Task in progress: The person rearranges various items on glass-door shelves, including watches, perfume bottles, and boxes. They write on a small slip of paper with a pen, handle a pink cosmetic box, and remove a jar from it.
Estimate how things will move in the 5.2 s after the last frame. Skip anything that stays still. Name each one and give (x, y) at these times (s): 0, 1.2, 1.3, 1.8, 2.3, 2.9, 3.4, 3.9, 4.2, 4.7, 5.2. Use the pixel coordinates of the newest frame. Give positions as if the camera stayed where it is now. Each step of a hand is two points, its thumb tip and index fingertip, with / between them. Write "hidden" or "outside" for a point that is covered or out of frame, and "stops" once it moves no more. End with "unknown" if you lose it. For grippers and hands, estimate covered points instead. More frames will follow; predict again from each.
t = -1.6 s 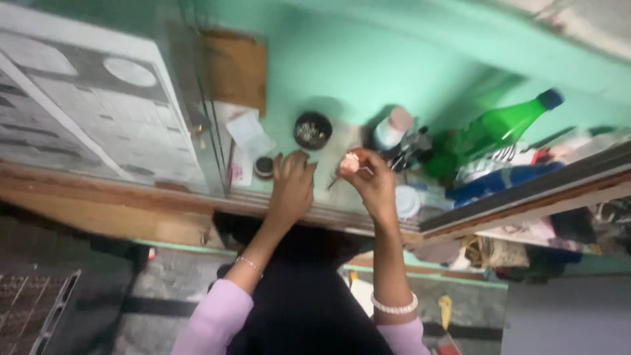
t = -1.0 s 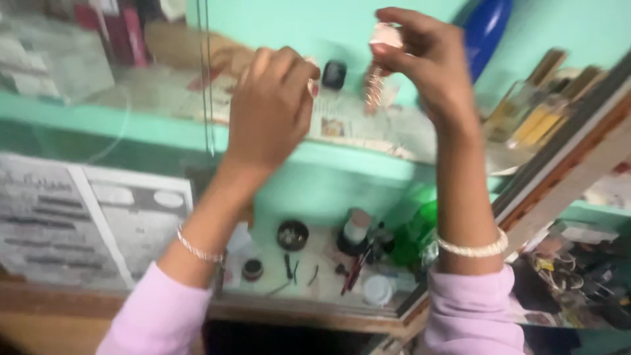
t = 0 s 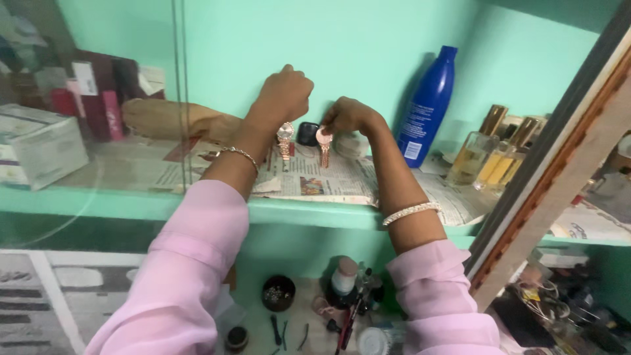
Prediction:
small rose-gold watch: (324, 141) (325, 148) (325, 149) (327, 151) (326, 143) (325, 142) (325, 137) (319, 152) (316, 151) (321, 142) (322, 148)
left hand: (299, 97)/(299, 96) (294, 111)/(300, 109) (296, 111)/(301, 110) (299, 113)/(302, 112) (298, 114)/(302, 112) (295, 113)/(300, 112) stops
right hand: (326, 136)/(325, 127) (326, 134)/(329, 120) (327, 135)/(332, 125) (328, 144)/(327, 137) (329, 141)/(324, 124) (331, 137)/(326, 127) (332, 131)/(329, 122) (330, 130)/(328, 126) (318, 157)/(319, 148) (324, 139)/(322, 128) (326, 143)/(324, 129)

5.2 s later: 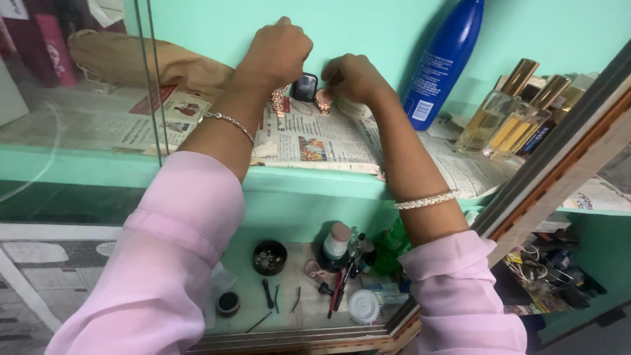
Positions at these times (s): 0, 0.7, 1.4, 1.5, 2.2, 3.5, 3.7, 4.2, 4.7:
small rose-gold watch: (323, 101) (327, 105) (327, 99) (330, 121) stops
small black clip-like gadget: (325, 289) (325, 289) (325, 289) (325, 289) (325, 289) (330, 277) (321, 284) (307, 284) (308, 284)
right hand: (330, 95)/(327, 78) (328, 119)/(326, 103) (330, 96)/(328, 80) (331, 97)/(329, 79) (413, 160)/(420, 156) (331, 290)/(330, 268) (321, 297)/(320, 273) (313, 297)/(315, 283) (319, 286)/(316, 297)

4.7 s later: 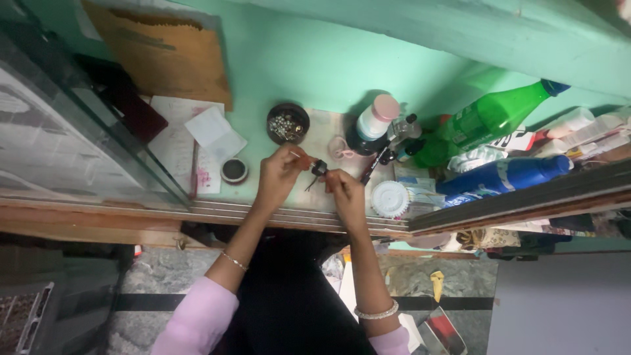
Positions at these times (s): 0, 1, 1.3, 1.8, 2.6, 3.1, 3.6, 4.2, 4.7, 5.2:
small black clip-like gadget: (319, 168) outside hidden hidden hidden hidden hidden hidden hidden hidden
pink pen: (352, 196) (352, 196) (352, 196) (352, 196) (352, 196) (352, 196) (352, 196) (354, 203) (364, 184) (353, 225)
black marker pen: (372, 169) (372, 169) (372, 169) (372, 169) (372, 169) (372, 169) (372, 169) (367, 194) (397, 211) (369, 241)
black marker cap: hidden hidden hidden hidden hidden hidden hidden hidden (361, 228) (350, 216)
left hand: (308, 158)/(305, 156) outside unknown
right hand: (331, 171)/(325, 181) outside unknown

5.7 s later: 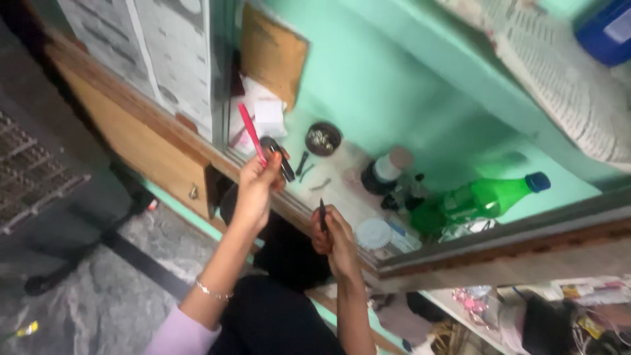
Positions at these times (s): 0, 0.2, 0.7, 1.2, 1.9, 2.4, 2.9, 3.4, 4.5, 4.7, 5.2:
pink pen: (252, 133) (240, 116) (212, 80) (202, 73) (201, 68) (199, 65) (197, 64) (189, 58) (121, 27) (115, 24) (125, 29)
black marker pen: (323, 219) (309, 208) (323, 208) (279, 176) (273, 179) (279, 179) (277, 173) (265, 176) (213, 163) (232, 160) (232, 127)
black marker cap: (282, 164) (277, 154) (260, 120) (257, 111) (253, 106) (252, 104) (251, 104) (245, 99) (190, 74) (186, 71) (192, 77)
left hand: (276, 153)/(284, 159) (270, 140)/(280, 147) (243, 108)/(259, 112) (239, 99)/(257, 102) (237, 95)/(255, 101) (236, 93)/(253, 99) (234, 91)/(251, 99) (228, 87)/(246, 92) (169, 62)/(190, 64) (166, 59)/(187, 61) (172, 65)/(193, 70)
right hand: (329, 211)/(314, 217) (314, 202)/(301, 205) (319, 183)/(309, 175) (265, 169)/(259, 161) (244, 161)/(249, 157) (246, 165)/(251, 161) (241, 158)/(248, 153) (229, 158)/(238, 154) (179, 149)/(186, 144) (191, 144)/(201, 142) (211, 112)/(223, 106)

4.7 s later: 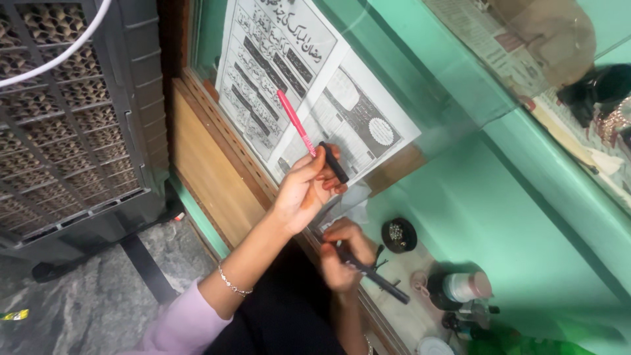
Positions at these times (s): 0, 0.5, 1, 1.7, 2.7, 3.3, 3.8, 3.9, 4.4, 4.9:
pink pen: (296, 122) (304, 129) (305, 128) (317, 172) (381, 242) (369, 210) (374, 202) (378, 199) (379, 207) (384, 211)
black marker pen: (367, 271) (373, 237) (359, 213) (354, 229) (449, 292) (373, 220) (369, 206) (370, 205) (370, 214) (373, 216)
black marker cap: (333, 164) (339, 172) (337, 172) (336, 201) (459, 288) (384, 212) (376, 199) (377, 200) (379, 208) (382, 212)
thin black hairpin: (398, 284) (398, 284) (398, 284) (398, 284) (398, 284) (398, 284) (402, 275) (413, 270) hidden hidden
thin black hairpin: (393, 263) (393, 263) (393, 263) (393, 263) (393, 263) (393, 263) (393, 263) (393, 263) (400, 263) (406, 263)
left hand: (319, 149)/(337, 154) (325, 158)/(342, 165) (327, 160)/(343, 168) (334, 195)/(342, 199) (379, 258)/(379, 260) (377, 235)/(370, 228) (370, 211)/(367, 211) (370, 213)/(367, 212) (369, 221)/(366, 218) (370, 225)/(366, 222)
right hand: (324, 238)/(332, 236) (354, 215)/(367, 211) (371, 228)/(370, 193) (367, 252)/(362, 231) (425, 294)/(433, 295) (418, 295)/(420, 284) (406, 278)/(407, 276) (410, 274)/(413, 269) (395, 259)/(399, 262) (402, 266)/(414, 253)

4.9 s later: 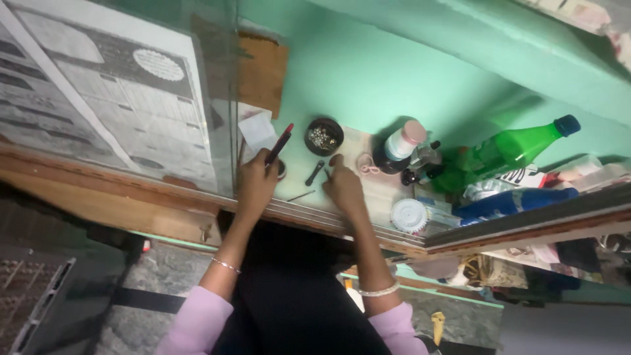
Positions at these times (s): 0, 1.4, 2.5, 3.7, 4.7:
pink pen: (283, 140) (281, 142) (265, 137) (266, 135) (446, 202)
black marker pen: (276, 150) (274, 151) (261, 149) (263, 146) (435, 211)
black marker cap: (282, 141) (281, 143) (264, 137) (265, 134) (459, 228)
dark round bowl of trinkets: (323, 136) (344, 173) (346, 174) (345, 175) outside
left hand: (278, 160)/(273, 159) (276, 161)/(272, 159) (268, 154)/(265, 152) (266, 155)/(266, 153) (393, 143)/(441, 111)
right hand: (332, 178)/(336, 160) (346, 181)/(348, 171) (374, 180)/(376, 172) (334, 203)/(347, 171) (602, 86)/outside

